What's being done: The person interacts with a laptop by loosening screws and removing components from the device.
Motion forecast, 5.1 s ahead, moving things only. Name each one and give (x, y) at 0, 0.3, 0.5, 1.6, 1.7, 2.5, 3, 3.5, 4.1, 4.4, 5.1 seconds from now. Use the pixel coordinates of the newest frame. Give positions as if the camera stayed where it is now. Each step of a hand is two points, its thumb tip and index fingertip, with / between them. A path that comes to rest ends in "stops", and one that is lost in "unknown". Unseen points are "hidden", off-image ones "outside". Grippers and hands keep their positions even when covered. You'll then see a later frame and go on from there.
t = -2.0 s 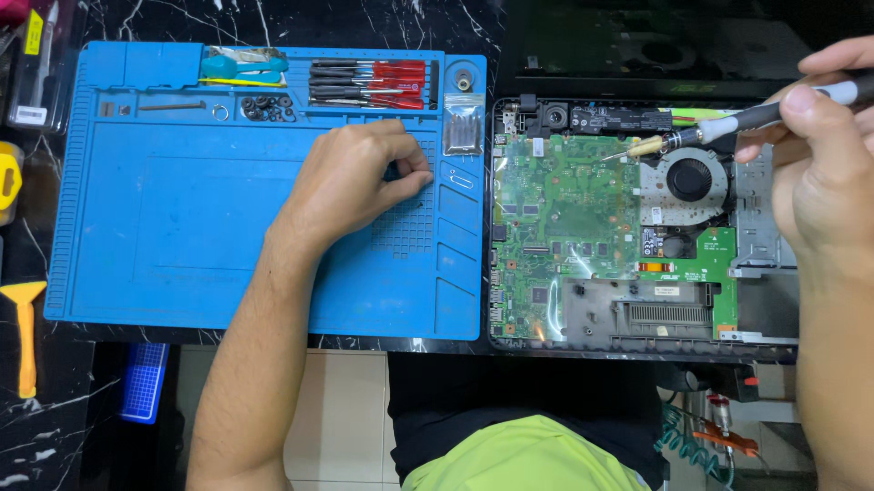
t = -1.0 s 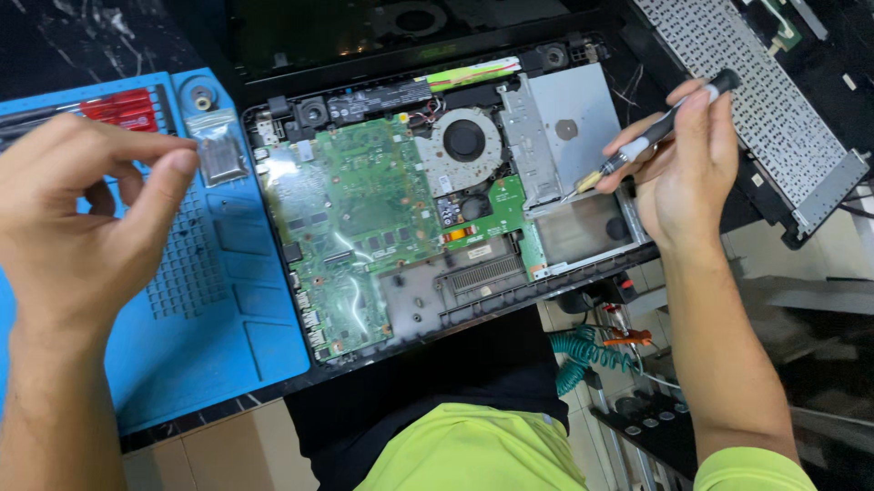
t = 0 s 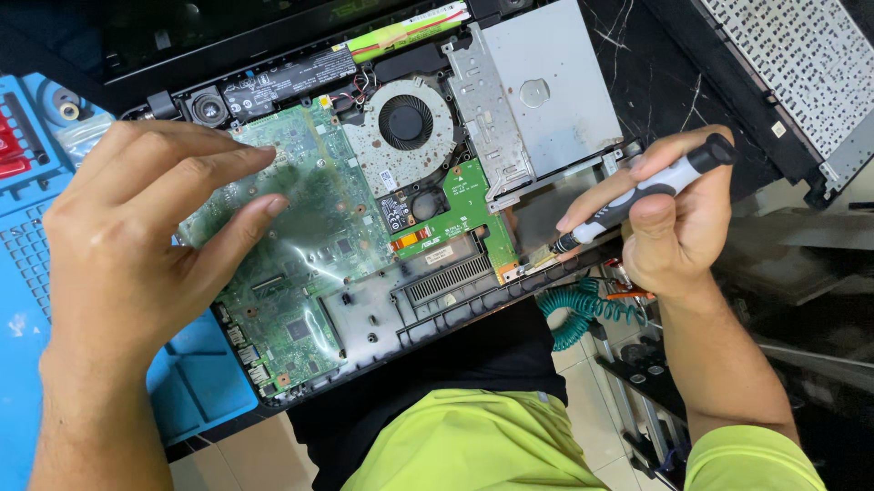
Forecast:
black and gray precision screwdriver: (624, 206) (637, 225) (634, 274) (559, 298) (573, 287) (582, 282) (581, 294) (588, 299) (563, 304) (572, 305) (604, 284)
left hand: (284, 184)/(267, 162) (281, 186)/(263, 162) (280, 187)/(262, 162) (294, 194)/(271, 165) (295, 195)/(271, 164) (291, 195)/(269, 161) (289, 190)/(271, 164) (292, 196)/(273, 165) (293, 199)/(278, 168) (311, 203)/(300, 185) (507, 277)/(499, 266)
right hand: (653, 199)/(644, 168) (654, 240)/(656, 197) (630, 307)/(631, 258) (602, 324)/(569, 303) (546, 311)/(606, 271) (585, 287)/(583, 256) (577, 297)/(574, 272) (557, 289)/(617, 281) (568, 293)/(582, 282) (582, 300)/(575, 282) (582, 283)/(624, 263)

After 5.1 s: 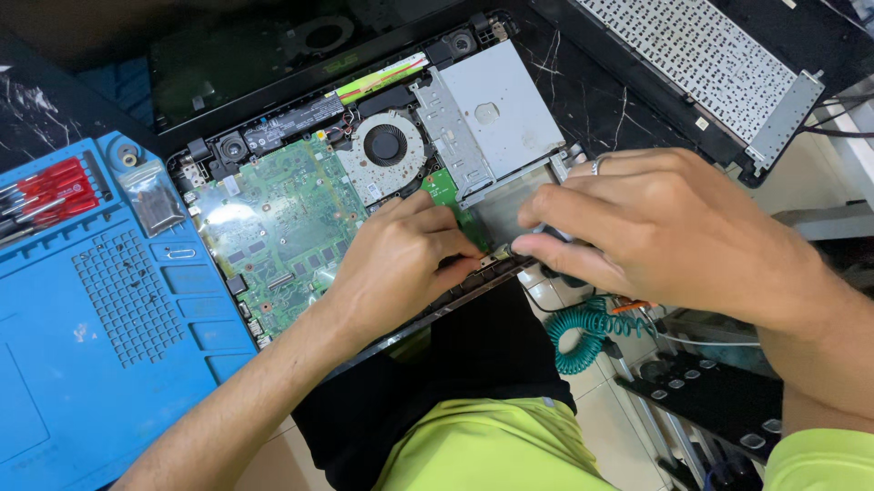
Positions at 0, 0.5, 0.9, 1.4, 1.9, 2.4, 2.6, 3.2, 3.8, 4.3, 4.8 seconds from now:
black and gray precision screwdriver: (535, 239) (558, 218) (587, 164) (454, 151) (460, 134) (532, 126) (581, 141) (635, 171) (625, 125) (595, 165) (613, 152)
left hand: (480, 264)/(473, 256) (495, 260)/(486, 259) (477, 239)/(471, 235) (277, 263)/(285, 267) (140, 332)/(127, 331) (154, 323)/(141, 305) (104, 327)/(93, 315) (149, 328)/(150, 319) (144, 303)/(145, 301) (389, 220)/(377, 210) (372, 220)/(365, 216)
right hand: (520, 241)/(547, 219) (539, 217)/(555, 206) (578, 141)/(591, 122) (460, 125)/(470, 100) (477, 104)/(488, 81) (556, 104)/(552, 78) (617, 87)/(598, 69) (639, 106)/(625, 102) (585, 150)/(598, 150) (565, 188)/(610, 185) (573, 181)/(595, 188)

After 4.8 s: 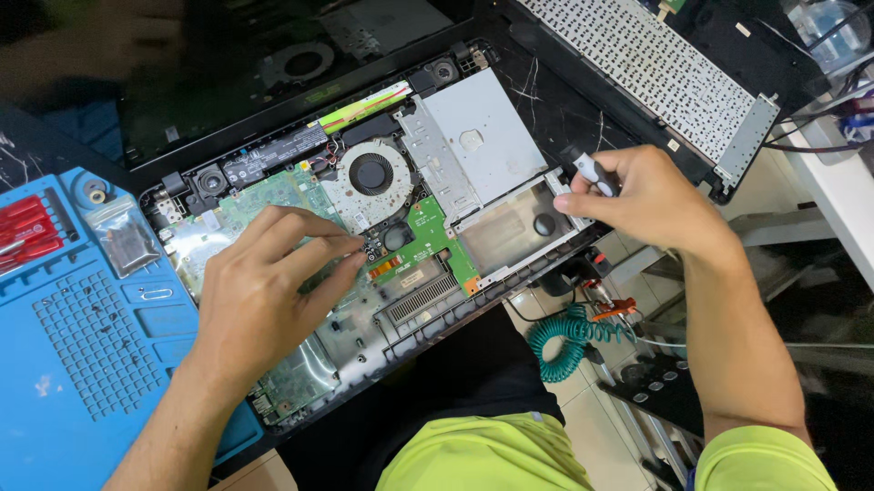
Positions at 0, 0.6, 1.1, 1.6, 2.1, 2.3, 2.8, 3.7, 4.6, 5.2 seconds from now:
black and gray precision screwdriver: (595, 175) (692, 122) (696, 109) (588, 84) (543, 82) (536, 83) (536, 91) (535, 91) (490, 111) (468, 118)
metal hard drive bracket frame: (516, 226) (613, 78) (604, 58) stops
left hand: (365, 252)/(357, 248) (367, 261)/(364, 254) (354, 257)/(345, 250) (340, 248)/(331, 240) (347, 249)/(334, 229) (392, 251)/(380, 206) (417, 218)/(413, 177) (416, 223)/(415, 170) (410, 213)/(405, 159) (400, 215)/(410, 167)
right hand: (558, 202)/(580, 209) (661, 88)/(659, 118) (648, 63)/(661, 95) (550, 126)/(575, 117) (529, 113)/(542, 104) (532, 117)/(536, 100) (530, 119)/(537, 94) (527, 122)/(531, 88) (435, 183)/(508, 111) (436, 201)/(490, 111)

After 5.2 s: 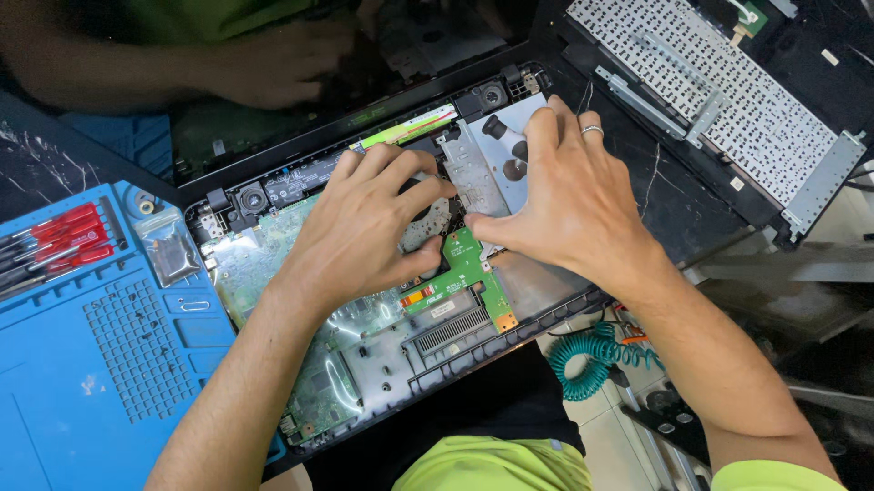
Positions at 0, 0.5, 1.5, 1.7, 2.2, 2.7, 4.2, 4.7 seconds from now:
black and gray precision screwdriver: (516, 145) (519, 138) (665, 110) (672, 109) (662, 115) (662, 110) (666, 109) (663, 102)
gray dummy optical drive plate: (508, 170) (510, 170) (525, 165) stops
left hand: (438, 242)/(452, 194) (441, 239)/(457, 194) (491, 271)/(467, 190) (493, 273)/(470, 187) (487, 260)/(466, 191) (493, 266)/(475, 187) (465, 201)/(463, 195) (469, 198)/(469, 196)
right hand: (476, 227)/(540, 139) (474, 215)/(539, 130) (582, 150)/(619, 130) (589, 144)/(626, 128) (580, 145)/(618, 129) (584, 139)/(624, 121) (584, 137)/(616, 128) (574, 138)/(617, 125)

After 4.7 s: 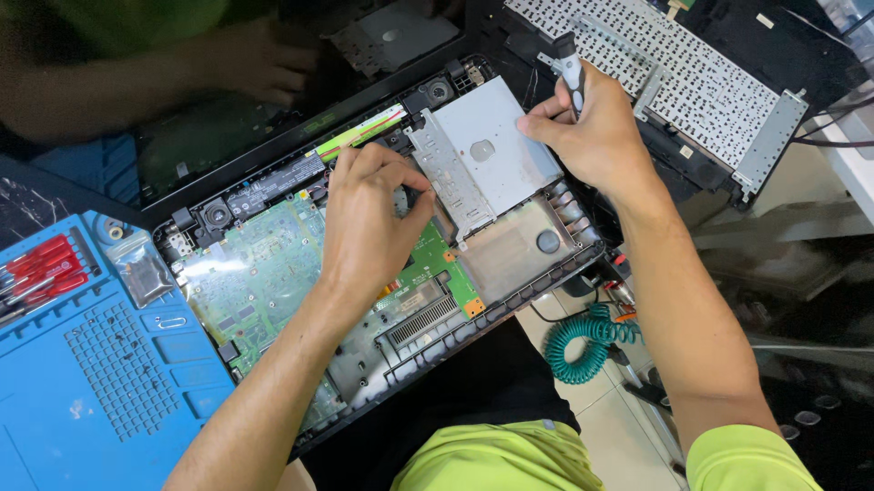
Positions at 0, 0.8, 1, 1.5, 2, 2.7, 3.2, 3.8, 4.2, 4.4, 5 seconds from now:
black and gray precision screwdriver: (574, 79) (590, 98) (582, 105) (607, 134) stops
right hand: (526, 124)/(563, 106) (581, 119)/(591, 67) (576, 118)/(592, 76) (500, 128)/(533, 114) (514, 115)/(535, 115) (525, 114)/(533, 114) (450, 205)/(479, 172) (444, 202)/(475, 171) (465, 173)/(499, 147) (503, 125)/(526, 100) (510, 89)/(527, 98)

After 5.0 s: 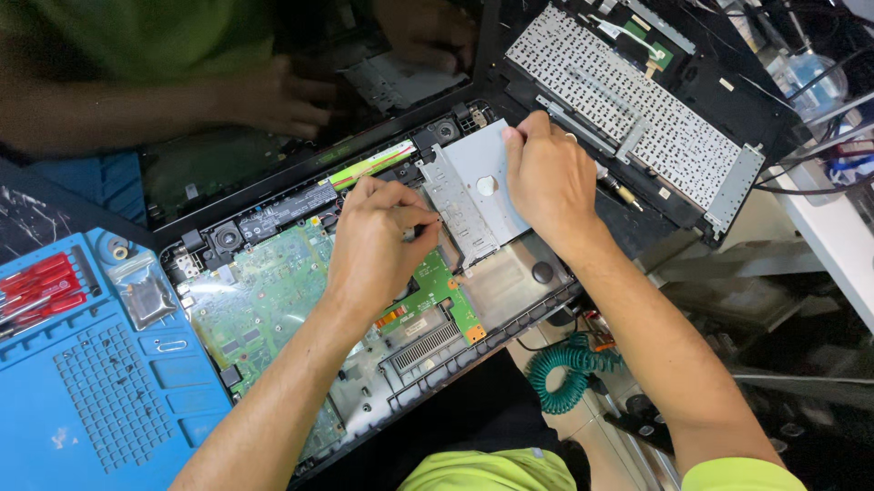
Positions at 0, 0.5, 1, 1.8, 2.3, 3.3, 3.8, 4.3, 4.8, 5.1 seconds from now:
black and gray precision screwdriver: (608, 180) (608, 180) (608, 180) (608, 180) (608, 180) (512, 185) (386, 255) (383, 282) (376, 340) (333, 356)
gray dummy optical drive plate: (485, 190) (485, 189) (490, 185) (722, 74) (707, 144) (682, 168) stops
left hand: (436, 226)/(437, 222) (437, 227)/(436, 223) (440, 224)/(439, 223) (449, 209)/(448, 201) (433, 190)/(433, 190) (248, 267)/(251, 255) (235, 306)/(212, 293) (242, 311)/(221, 294) stops
right hand: (511, 132)/(524, 140) (519, 125)/(526, 142) (523, 112)/(530, 124) (760, 99)/(778, 85) (747, 149)/(765, 145) (519, 179)/(511, 170) (413, 248)/(421, 238) (403, 291)/(410, 270) (385, 343)/(389, 317) (386, 341)/(369, 303)

